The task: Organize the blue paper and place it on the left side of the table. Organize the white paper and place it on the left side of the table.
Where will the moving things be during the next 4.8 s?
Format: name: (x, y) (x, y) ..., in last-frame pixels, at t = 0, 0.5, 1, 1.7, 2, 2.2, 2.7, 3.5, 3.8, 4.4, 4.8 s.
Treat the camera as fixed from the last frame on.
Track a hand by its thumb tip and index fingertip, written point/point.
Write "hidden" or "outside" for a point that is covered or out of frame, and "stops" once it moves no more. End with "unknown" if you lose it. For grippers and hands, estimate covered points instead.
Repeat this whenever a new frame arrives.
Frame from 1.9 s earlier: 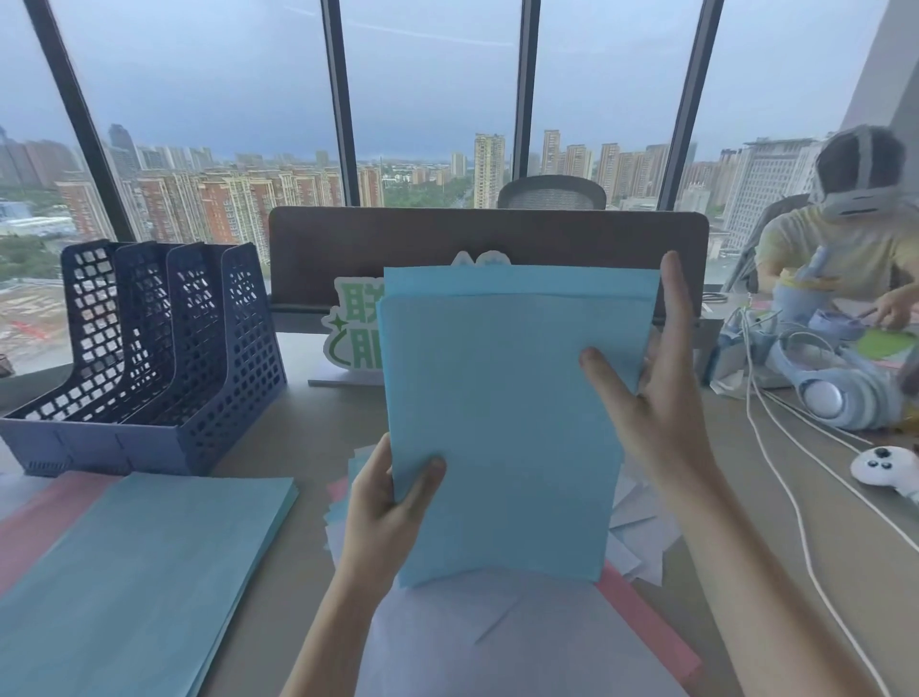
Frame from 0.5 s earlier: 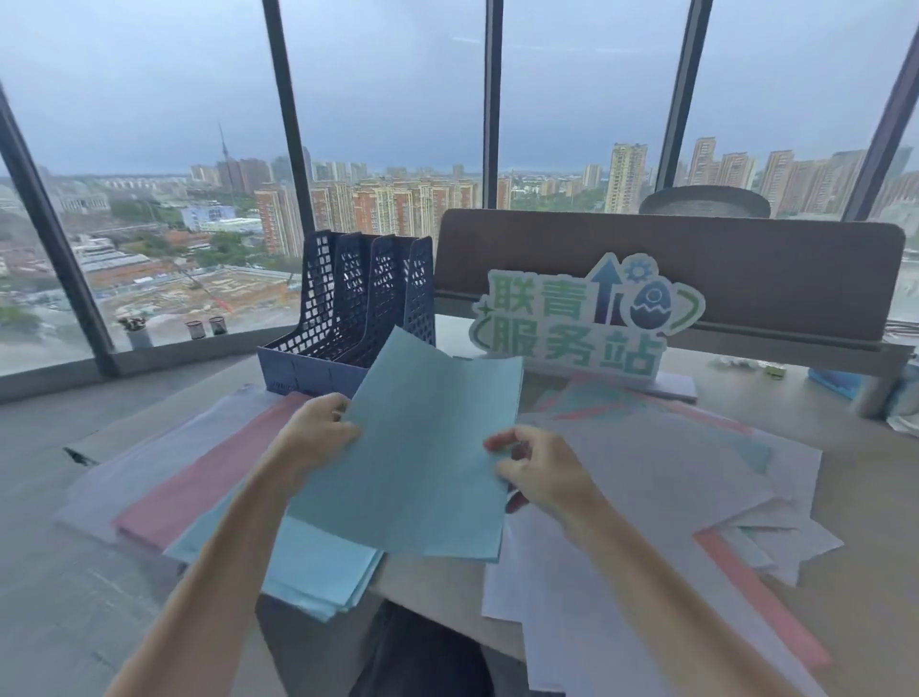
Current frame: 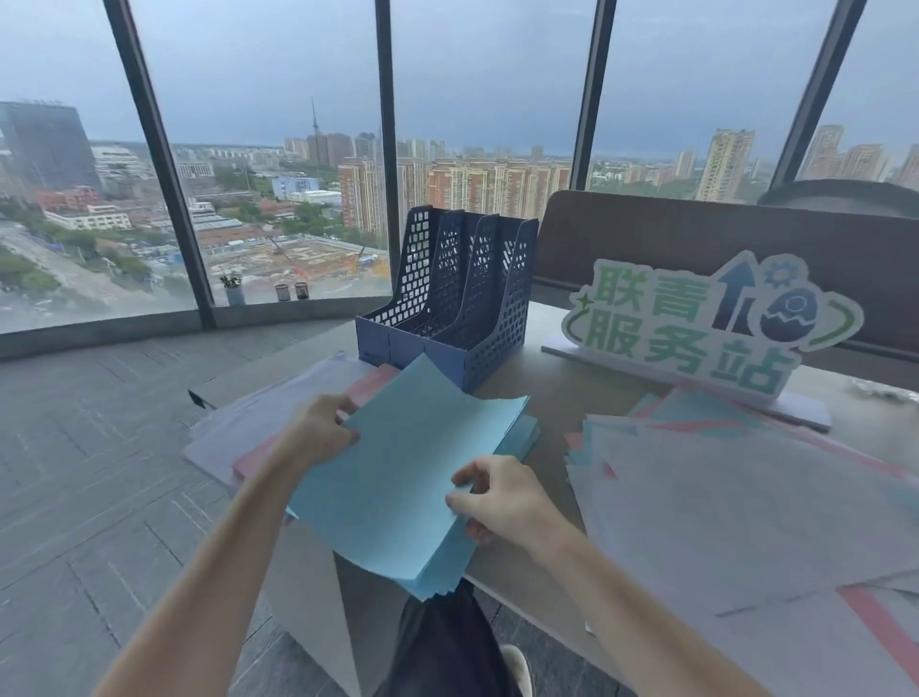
blue paper sheets: (406, 467) (422, 486) hidden hidden hidden hidden hidden hidden hidden hidden hidden
white paper sheets: (747, 532) (747, 532) (774, 583) (780, 595) (784, 593) (791, 597) (781, 542) (805, 549) (816, 549) (817, 547) (778, 549)
left hand: (350, 437)/(360, 426) (466, 428)/(464, 414) (651, 544)/(618, 491) (654, 516)/(620, 480) (650, 507)/(624, 478) (672, 493)/(650, 469) (645, 499)/(643, 451) (658, 512)/(674, 464) (655, 510)/(686, 470) (660, 502)/(677, 462) (650, 501)/(662, 464)
right hand: (455, 500)/(457, 484) (572, 469)/(580, 466) (766, 585)/(787, 527) (840, 599)/(867, 548) (825, 611)/(825, 543) (808, 614)/(801, 537) (861, 545)/outside (898, 552)/outside outside outside (875, 400)/(895, 406)

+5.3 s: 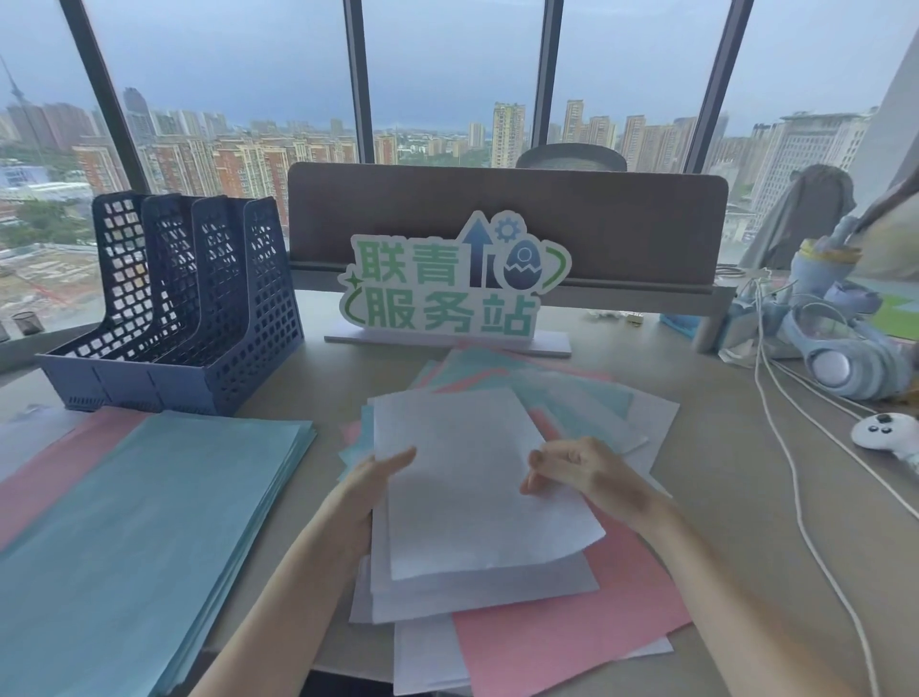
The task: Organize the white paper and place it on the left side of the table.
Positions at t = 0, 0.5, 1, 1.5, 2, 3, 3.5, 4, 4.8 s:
white paper sheets: (471, 496) (471, 498) (473, 498) (470, 501) (465, 494) (490, 442) (503, 478) (498, 498) (489, 475)
left hand: (419, 453)/(428, 453) (408, 486)/(420, 451) (419, 481)/(424, 446) (413, 487)/(423, 447) (411, 485)/(421, 441) unknown
right hand: (523, 453)/(526, 492) (590, 454)/(589, 440) (566, 437)/(599, 445) (553, 442)/(554, 448) (566, 381)/(568, 373) (539, 318)/(534, 312) (579, 403)/(577, 385) (569, 400)/(566, 399) (598, 379)/(569, 386)

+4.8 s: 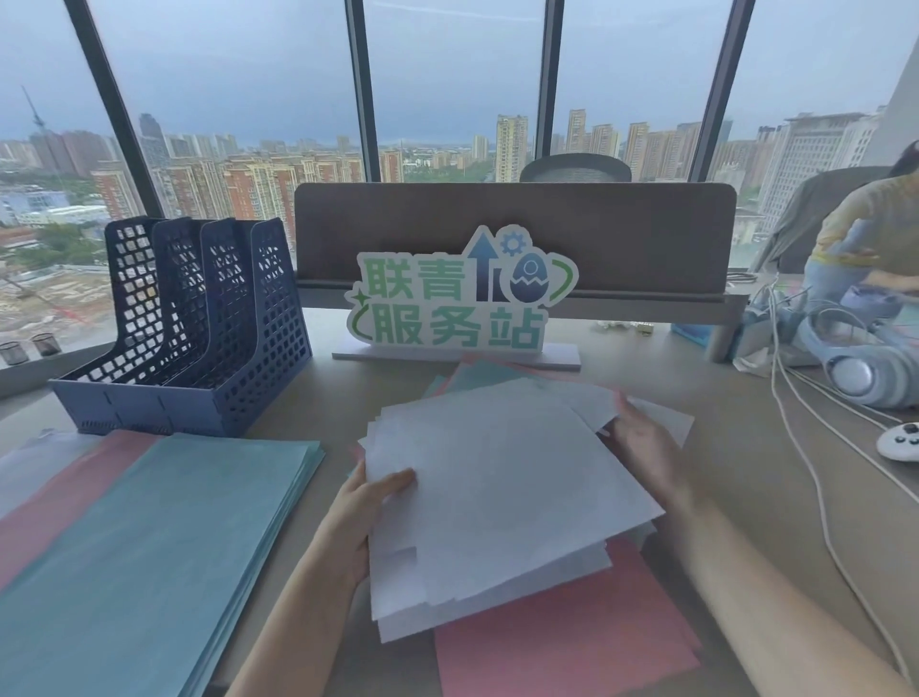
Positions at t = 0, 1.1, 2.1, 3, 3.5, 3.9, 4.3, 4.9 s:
white paper sheets: (500, 496) (500, 519) (499, 354) (513, 405) (511, 403) (506, 393) (473, 394) (175, 417)
left hand: (418, 477)/(410, 448) (424, 493)/(432, 486) (440, 403)/(443, 373) (463, 431)/(470, 427) (470, 450)/(476, 445) (465, 462)/(472, 457) (426, 448)/(443, 442) (129, 514)/(129, 482)
right hand: (610, 394)/(580, 402) (553, 409)/(551, 436) (576, 392)/(570, 352) (608, 283)/(624, 232) (577, 383)/(577, 357) (567, 422)/(574, 385) (547, 427)/(530, 409) (260, 449)/(251, 431)

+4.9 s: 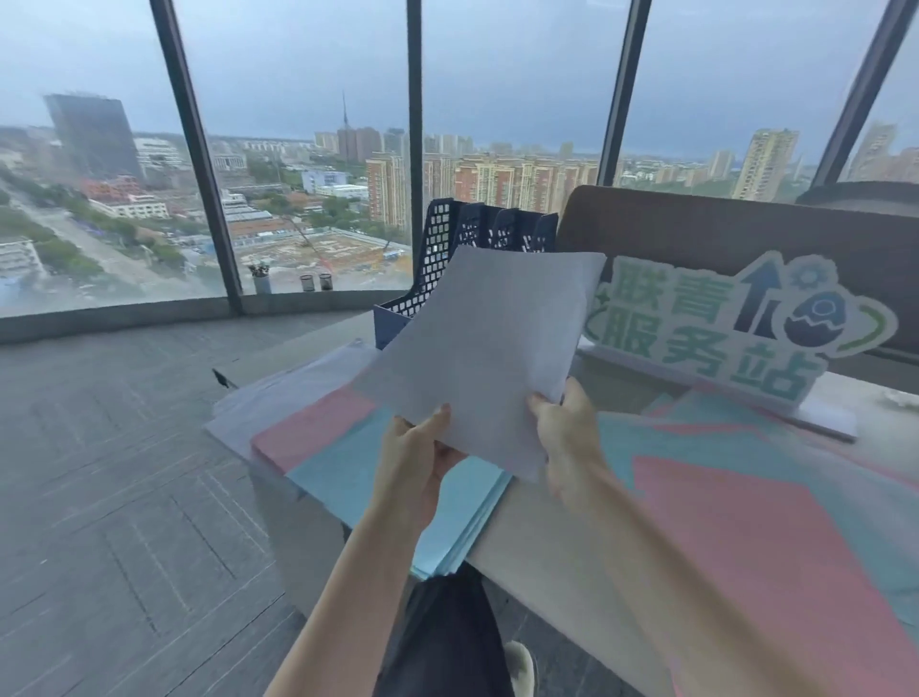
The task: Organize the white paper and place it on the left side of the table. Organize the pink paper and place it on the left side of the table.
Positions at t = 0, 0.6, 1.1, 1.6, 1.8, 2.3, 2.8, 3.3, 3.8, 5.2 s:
white paper sheets: (488, 352) (167, 401) (109, 454) (139, 466) (203, 454) (291, 408) (285, 384) (394, 360) stops
pink paper sheets: (775, 575) (775, 575) (775, 575) (775, 575) (775, 575) (775, 575) (775, 575) (775, 575) (775, 575) (829, 605)
thick blue paper pile: (395, 489) (446, 454) (453, 447) (472, 443) (481, 443) (479, 429) (447, 442) (422, 458) stops
thick pink paper pile: (313, 427) (313, 427) (335, 403) (361, 391) (373, 372) (353, 362) (340, 400) (368, 394) stops
left hand: (450, 410)/(453, 388) (125, 471)/(119, 434) (62, 520)/(55, 487) (59, 531)/(65, 500) (118, 499)/(129, 474) (245, 434)/(256, 410) (237, 420)/(228, 403) (233, 406)/(242, 390) (489, 406)/(500, 396) (697, 528)/(678, 489)
right hand: (531, 398)/(529, 382) (281, 496)/(316, 454) (340, 469)/(333, 466) (386, 411)/(394, 411) (398, 384)/(399, 387) (386, 388)/(382, 390) (334, 461)/(334, 453) (295, 471)/(342, 455) (562, 444)/(577, 434) (879, 594)/outside

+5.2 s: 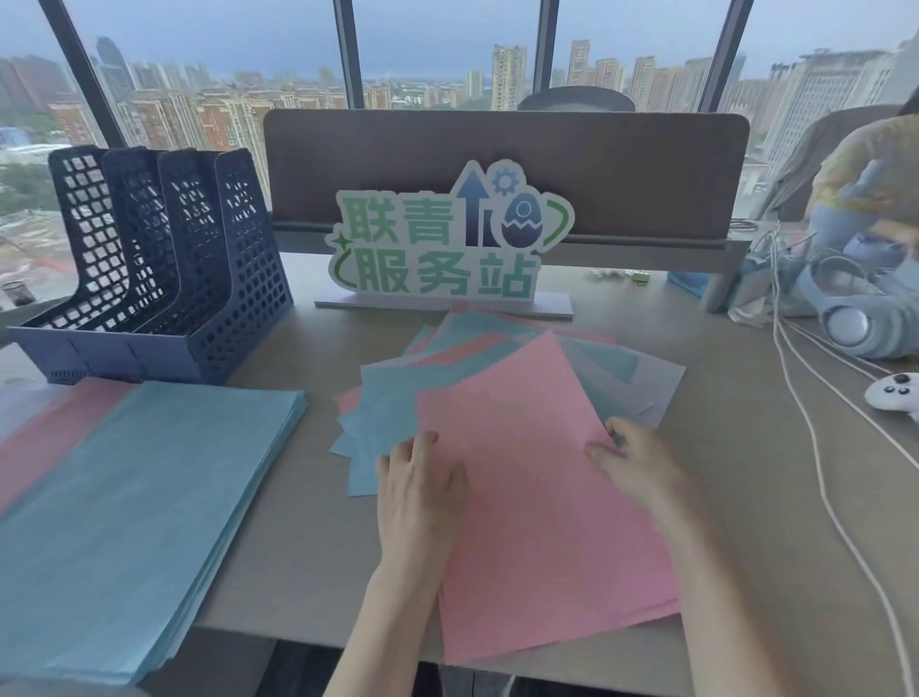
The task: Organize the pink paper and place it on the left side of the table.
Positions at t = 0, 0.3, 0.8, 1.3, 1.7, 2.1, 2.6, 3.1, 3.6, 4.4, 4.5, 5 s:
pink paper sheets: (538, 496) (524, 439) (514, 365) (470, 339) (216, 379) outside outside outside outside (5, 527) outside outside
thick blue paper pile: (136, 514) (136, 514) (136, 514) (136, 514) (136, 514) (136, 514) (141, 499) (148, 454) (169, 389) (113, 403) (116, 447) (138, 495)
left hand: (452, 459)/(433, 426) (455, 434)/(408, 406) (446, 438)/(460, 445) (383, 436)/(394, 421) (232, 478)/(239, 453) outside outside outside outside outside outside outside
right hand: (589, 449)/(613, 462) (601, 405)/(595, 409) (575, 405)/(574, 385) (552, 384)/(535, 373) (331, 411)/(321, 389) outside (116, 678)/(62, 619) (152, 495)/(142, 461) (185, 396)/(163, 371) (130, 427)/(93, 401) (129, 476)/(89, 458) (78, 634)/(72, 612)

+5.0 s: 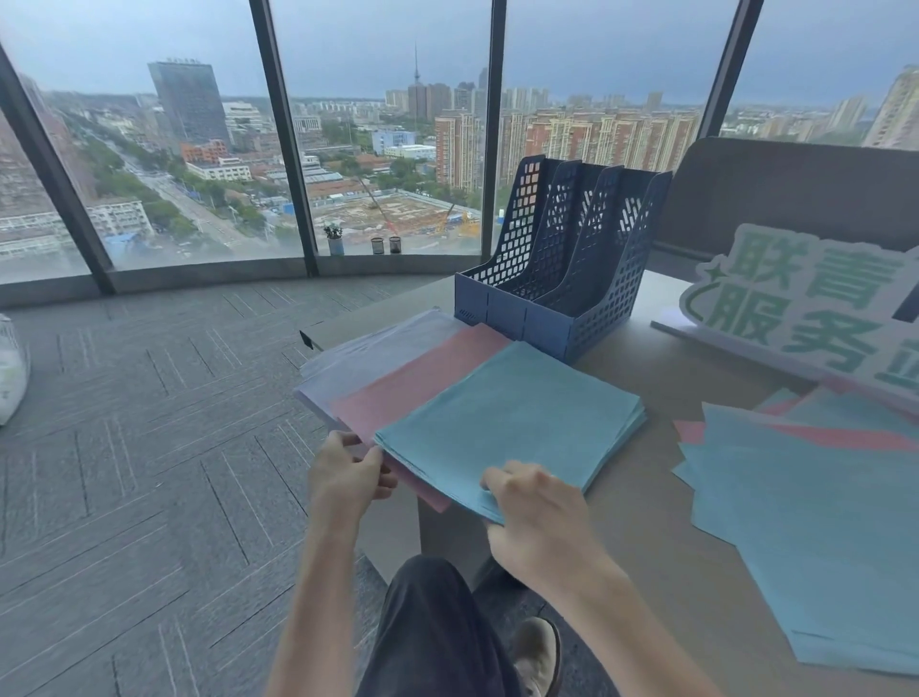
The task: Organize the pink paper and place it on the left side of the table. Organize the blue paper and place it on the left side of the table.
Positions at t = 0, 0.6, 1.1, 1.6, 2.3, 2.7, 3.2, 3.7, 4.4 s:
pink paper sheets: (416, 385) (513, 348) stops
blue paper sheets: (818, 532) (818, 532) outside outside outside outside outside outside outside
left hand: (376, 446)/(364, 442) (514, 417)/(522, 406) (814, 526)/(781, 522) (888, 544)/(841, 519) (863, 553)/(794, 500) (902, 602)/(892, 540) (883, 614)/(915, 582) (914, 490)/outside outside
right hand: (493, 505)/(489, 487) (609, 479)/(618, 464) (905, 594)/outside outside outside outside outside outside outside

